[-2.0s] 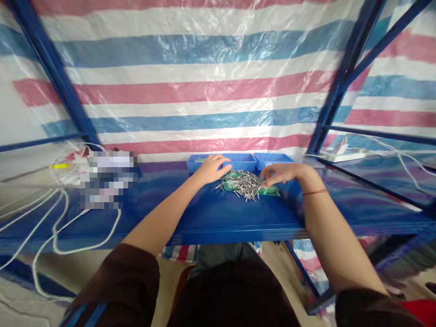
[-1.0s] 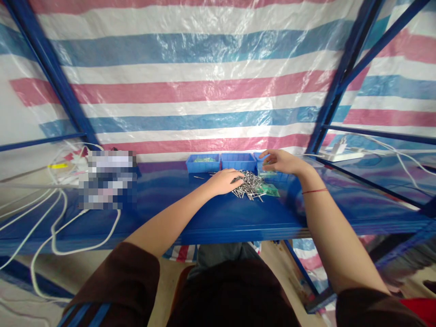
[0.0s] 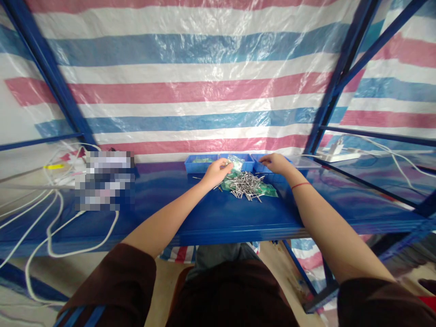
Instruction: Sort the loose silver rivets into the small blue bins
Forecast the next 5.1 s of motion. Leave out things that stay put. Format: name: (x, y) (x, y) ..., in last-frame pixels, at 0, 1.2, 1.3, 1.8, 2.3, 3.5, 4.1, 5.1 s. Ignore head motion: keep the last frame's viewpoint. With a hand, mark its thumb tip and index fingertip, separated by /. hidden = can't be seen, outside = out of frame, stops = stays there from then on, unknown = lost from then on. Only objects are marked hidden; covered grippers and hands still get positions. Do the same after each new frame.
small green plastic packet: (235, 163) (229, 158) (229, 161) (225, 154) (203, 161) (203, 161) (203, 161) hidden
small green plastic packet: hidden hidden hidden hidden hidden (234, 176) (233, 175) (230, 164)
left hand: (233, 165)/(232, 166) (230, 161)/(229, 159) (231, 164)/(231, 160) (222, 155)/(223, 151) (196, 155)/(198, 155) (231, 176)/(232, 178) (231, 176)/(232, 173) (227, 164)/(230, 159)
right hand: (263, 165)/(257, 163) (239, 153)/(233, 155) (237, 153)/(232, 159) (235, 161)/(233, 153) (239, 162)/(236, 160) (242, 175)/(238, 178) (237, 173)/(234, 178) (232, 168)/(231, 163)

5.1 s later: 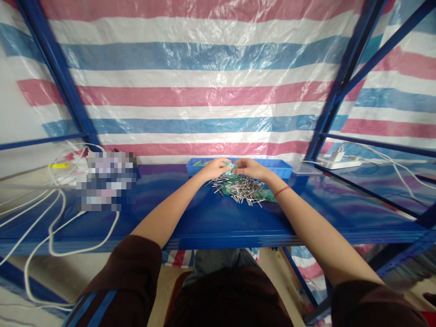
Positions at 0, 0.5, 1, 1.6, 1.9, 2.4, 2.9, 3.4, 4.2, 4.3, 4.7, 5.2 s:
small green plastic packet: (231, 168) (236, 160) (230, 157) (234, 156) (219, 147) (206, 162) hidden hidden hidden hidden hidden hidden
small green plastic packet: hidden hidden hidden hidden hidden hidden (229, 187) (231, 182) (231, 161) (228, 159) (235, 160) (239, 158)
left hand: (229, 168)/(232, 163) (225, 151)/(228, 156) (231, 159)/(227, 158) (232, 163)/(235, 159) (217, 152)/(218, 148) (204, 159)/(204, 158) (217, 161)/(215, 159) (225, 165)/(224, 167) (234, 166)/(231, 166) (233, 163)/(229, 163) (228, 161)/(235, 151) (234, 158)/(236, 161)
right hand: (233, 172)/(232, 167) (234, 163)/(234, 165) (241, 150)/(237, 148) (235, 159)/(236, 154) (239, 154)/(241, 148) (240, 161)/(237, 159) (229, 196)/(225, 188) (232, 177)/(230, 180) (237, 152)/(238, 159) (241, 148)/(239, 159) (239, 159)/(241, 158) (239, 159)/(236, 158)

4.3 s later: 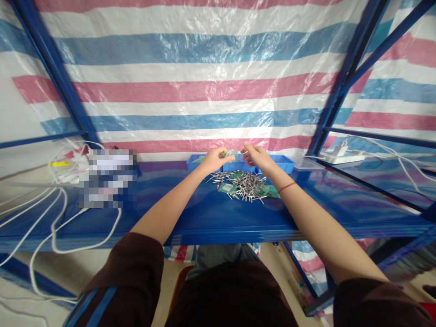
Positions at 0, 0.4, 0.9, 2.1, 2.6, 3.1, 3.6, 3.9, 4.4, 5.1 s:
small green plastic packet: (228, 154) (235, 156) (240, 154) (210, 159) (210, 159) hidden hidden hidden hidden hidden
small green plastic packet: hidden hidden hidden (234, 175) (233, 176) (235, 165) (230, 154) (233, 157) (232, 152) (202, 156)
left hand: (234, 159)/(230, 159) (228, 157)/(235, 147) (235, 154)/(237, 157) (205, 156)/(203, 158) (208, 155)/(209, 155) (224, 162)/(228, 160) (232, 158)/(230, 156) (230, 158)/(233, 157) (228, 146)/(230, 158) (198, 154)/(195, 148)
right hand: (242, 144)/(240, 155) (239, 155)/(241, 154) (240, 155)/(237, 154) (232, 181)/(233, 177) (234, 179)/(231, 174) (237, 163)/(234, 162) (237, 151)/(236, 152) (236, 153)/(234, 156) (238, 155)/(235, 154) (240, 176)/(237, 178)

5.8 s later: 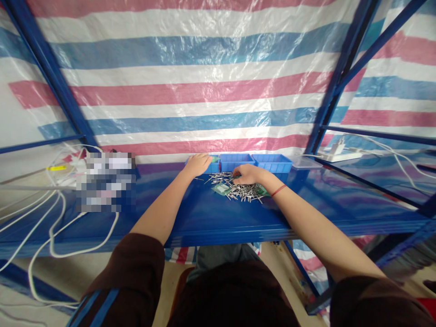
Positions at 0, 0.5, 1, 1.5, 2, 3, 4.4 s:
small green plastic packet: hidden hidden hidden (237, 177) (233, 173) (234, 165) (235, 153)
left hand: (212, 159)/(212, 159) (215, 162)/(213, 162) (214, 159)/(214, 155) (217, 160)/(217, 156) (225, 163)/(224, 164) (232, 165)/(234, 162) (233, 157)/(236, 154)
right hand: (234, 182)/(233, 178) (235, 183)/(233, 177) (234, 180)/(241, 182) (237, 181)/(238, 181) (237, 175)/(236, 174) (235, 171)/(237, 168) (235, 153)/(236, 151)

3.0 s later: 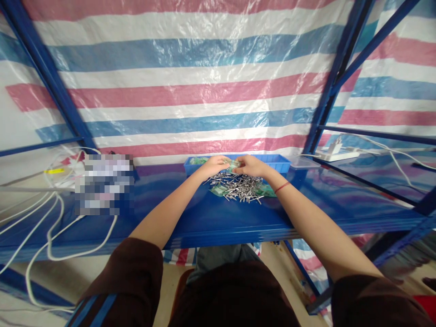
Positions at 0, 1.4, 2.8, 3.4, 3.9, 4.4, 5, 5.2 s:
small green plastic packet: (232, 165) (233, 153) (210, 161) hidden hidden hidden hidden hidden
small green plastic packet: (219, 191) (219, 191) (219, 191) (217, 184) (232, 150) (229, 152) (224, 155) (215, 145)
left hand: (230, 166)/(233, 162) (232, 158)/(234, 155) (209, 160)/(210, 160) (210, 157)/(210, 152) (231, 155)/(231, 156) (228, 154)/(230, 153) (224, 145)/(227, 150) (215, 145)/(211, 138)
right hand: (234, 172)/(236, 169) (234, 154)/(234, 151) (225, 174)/(222, 174) (220, 182)/(221, 185) (236, 149)/(235, 149) (238, 145)/(234, 156) (231, 156)/(229, 157) (234, 154)/(228, 151)

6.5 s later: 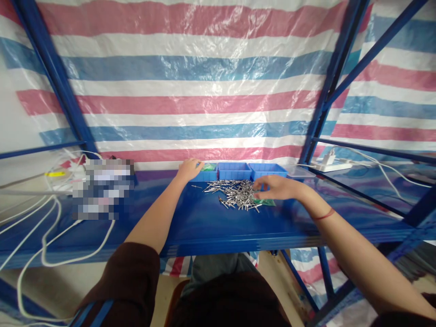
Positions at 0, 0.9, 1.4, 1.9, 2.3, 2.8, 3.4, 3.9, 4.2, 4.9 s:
small green plastic packet: (266, 200) (263, 186) (262, 180) (228, 162) (233, 170) (233, 170) (193, 156) (207, 167) stops
left hand: (204, 163)/(202, 164) (207, 166)/(205, 165) (211, 165)/(211, 164) (227, 165)/(226, 164) (227, 172)/(233, 169) (231, 163)/(230, 161) (188, 154)/(188, 153) (200, 164)/(201, 166) (206, 167)/(203, 164) (212, 166)/(209, 158)

